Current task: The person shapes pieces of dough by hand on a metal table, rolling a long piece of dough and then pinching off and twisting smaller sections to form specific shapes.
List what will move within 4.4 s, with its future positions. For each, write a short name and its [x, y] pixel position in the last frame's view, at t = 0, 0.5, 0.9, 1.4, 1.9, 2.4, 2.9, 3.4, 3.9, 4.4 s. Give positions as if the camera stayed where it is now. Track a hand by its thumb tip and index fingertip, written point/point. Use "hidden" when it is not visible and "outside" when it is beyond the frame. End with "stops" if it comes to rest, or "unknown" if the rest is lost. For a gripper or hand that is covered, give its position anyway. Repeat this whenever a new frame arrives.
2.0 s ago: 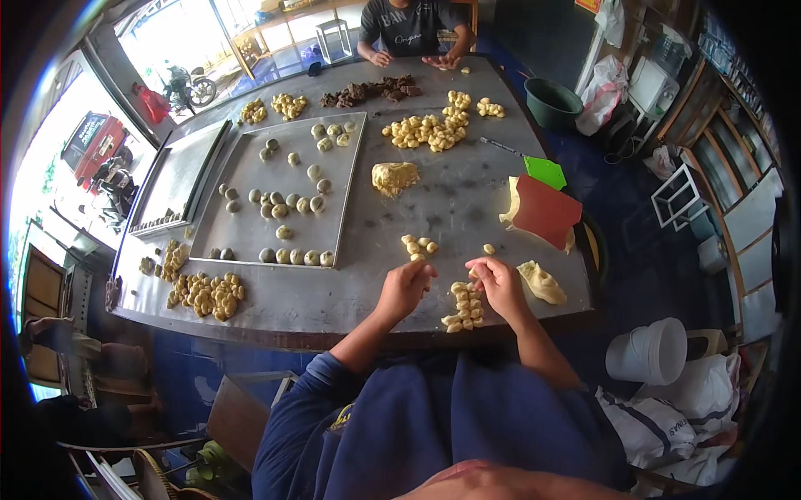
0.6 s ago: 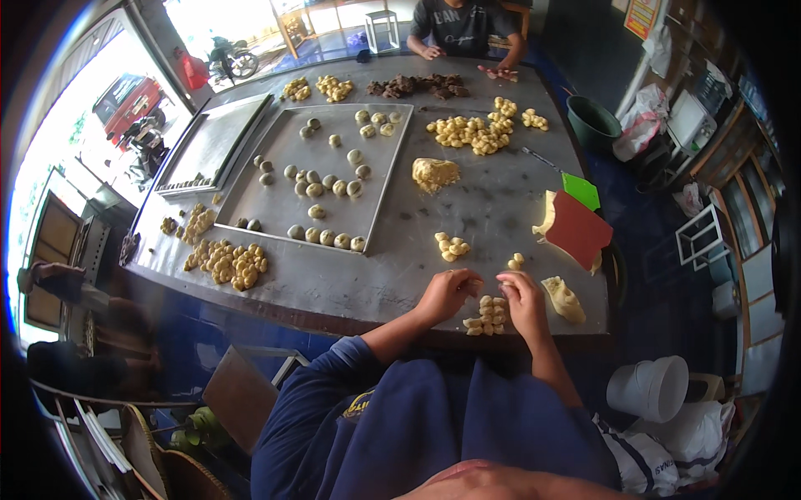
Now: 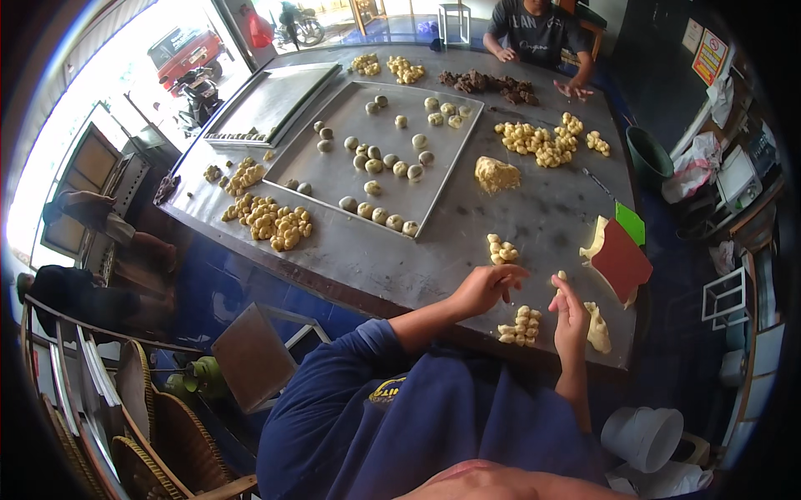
left hand: [511, 287]/[523, 276] [514, 299]/[522, 290] [523, 320]/[522, 310] [516, 289]/[520, 289] [508, 285]/[522, 279] [509, 310]/[517, 298] [516, 305]/[522, 297] [509, 285]/[516, 279] [497, 278]/[503, 267] [497, 338]/[501, 330]
right hand: [557, 297]/[554, 281] [553, 299]/[555, 281] [538, 322]/[541, 312] [545, 301]/[544, 295] [559, 300]/[555, 290] [541, 318]/[542, 300] [539, 312]/[540, 304] [548, 302]/[555, 280] [553, 308]/[552, 292] [526, 340]/[529, 330]

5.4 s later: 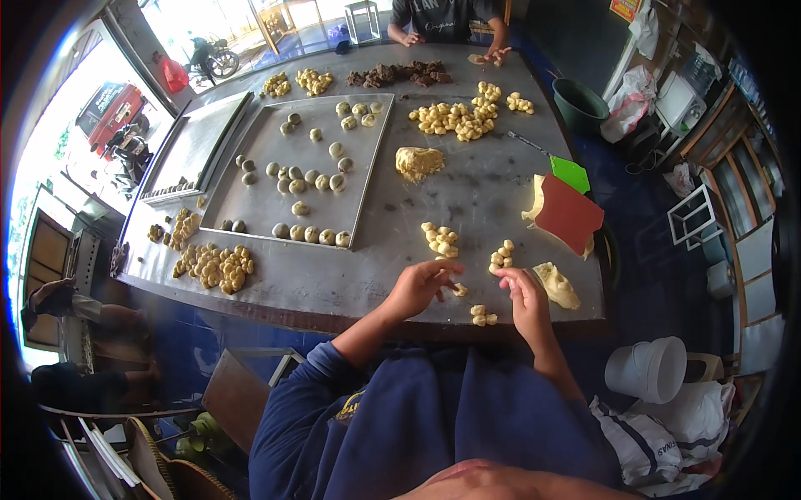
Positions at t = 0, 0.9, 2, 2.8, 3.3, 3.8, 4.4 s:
left hand: [451, 274]/[457, 267] [459, 304]/[457, 297] [454, 280]/[460, 279] [460, 303]/[463, 292] [441, 286]/[443, 282] [438, 291]/[440, 287] [366, 294]/[367, 280]
right hand: [509, 281]/[501, 269] [490, 324]/[490, 313] [513, 279]/[506, 279] [484, 307]/[484, 299] [481, 296]/[477, 281] [495, 281]/[493, 278] [425, 310]/[416, 266]

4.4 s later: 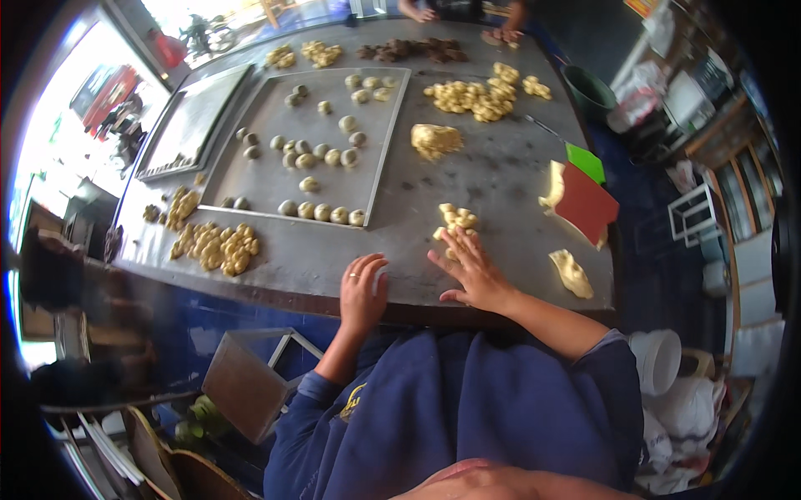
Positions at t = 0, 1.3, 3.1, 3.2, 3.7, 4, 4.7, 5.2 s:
long piece of pale yellow dough: [571, 274] hidden [493, 283] [469, 283] [465, 286] [462, 259] [458, 285] [449, 229]
bunch of small yellow dough pieces: [457, 224] [523, 228] [306, 51] stops
left hand: [383, 275]/[385, 261] [391, 272]/[392, 265] [450, 293]/[444, 252] [479, 301]/[474, 247] [447, 291]/[454, 272] [475, 245]/[465, 205] [432, 319]/[429, 280] [453, 212]/[439, 178]
right hand: [443, 293]/[437, 247] [529, 201]/[503, 208] [495, 294]/[497, 268] [466, 291]/[461, 271] [483, 297]/[473, 281] [465, 254]/[469, 227] [488, 313]/[481, 286] [472, 226]/[481, 187]

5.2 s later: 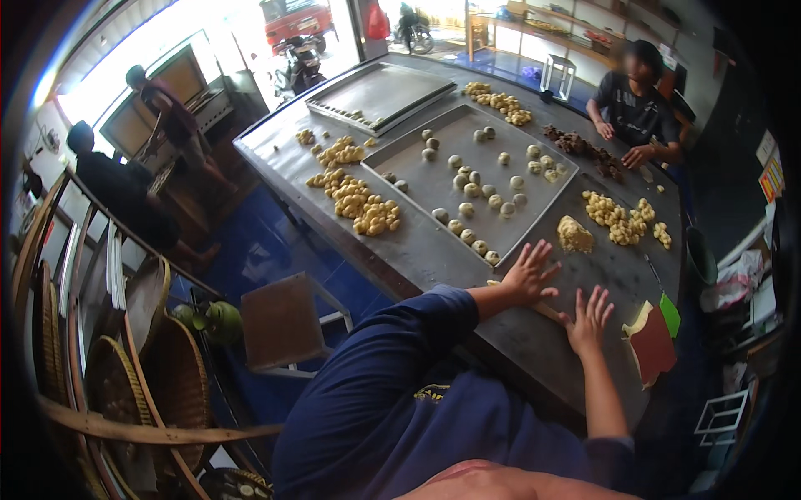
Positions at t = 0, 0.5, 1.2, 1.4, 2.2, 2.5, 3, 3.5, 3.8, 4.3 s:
long piece of pale yellow dough: [547, 310] [535, 350] [493, 316] stops
left hand: [556, 299]/[559, 267] [482, 331]/[502, 324] [560, 362]/[573, 329] [564, 352]/[573, 333] [545, 338]/[546, 328] [541, 345]/[554, 330] [544, 337]/[544, 330] [536, 342]/[549, 329] [544, 350]/[553, 341] [536, 339]/[540, 322]
right hand: [562, 318]/[585, 292] [587, 396]/[595, 377] [558, 356]/[564, 341] [561, 351]/[565, 339] [559, 348]/[564, 339] [554, 349]/[562, 334] [561, 350]/[557, 349] [551, 356]/[557, 345] [547, 353]/[550, 347] [553, 361]/[560, 351]

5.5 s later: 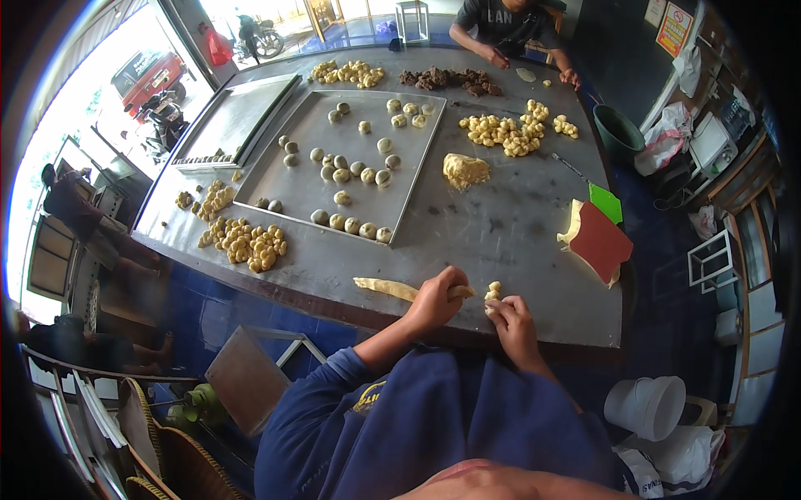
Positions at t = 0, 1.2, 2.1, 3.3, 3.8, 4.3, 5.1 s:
long piece of pale yellow dough: [404, 291] [403, 294] [402, 294] [415, 295] [420, 298] [422, 291] [433, 297]
left hand: [464, 296]/[462, 282] [459, 297]/[470, 284] [448, 290]/[453, 278] [461, 287]/[455, 277] [473, 301]/[477, 288] [463, 288]/[459, 278] [472, 298]/[474, 290]
right hand: [491, 315]/[493, 301] [490, 321]/[493, 306] [495, 331]/[497, 316] [507, 286]/[509, 277] [476, 307]/[477, 294] [516, 296]/[514, 292] [482, 306]/[483, 301]

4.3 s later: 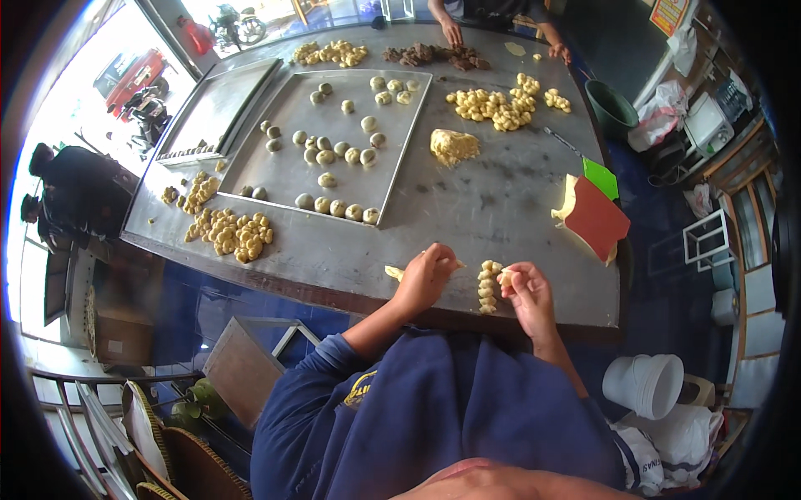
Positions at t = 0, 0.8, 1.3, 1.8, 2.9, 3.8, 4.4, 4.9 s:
long piece of pale yellow dough: [413, 272] [424, 278] [440, 269] [460, 283] [472, 284] [469, 286] [452, 270] hidden
left hand: [456, 268]/[451, 257] [465, 278]/[467, 270] [454, 274]/[452, 258] [470, 285]/[476, 272] [479, 289]/[484, 272] [468, 295]/[476, 276] [451, 274]/[449, 265] [465, 294]/[474, 272]
right hand: [511, 275]/[508, 270] [476, 286]/[477, 280] [503, 288]/[505, 277] [476, 289]/[478, 283] [483, 292]/[484, 286] [486, 301]/[487, 289] [509, 301]/[509, 297] [497, 306]/[498, 292]

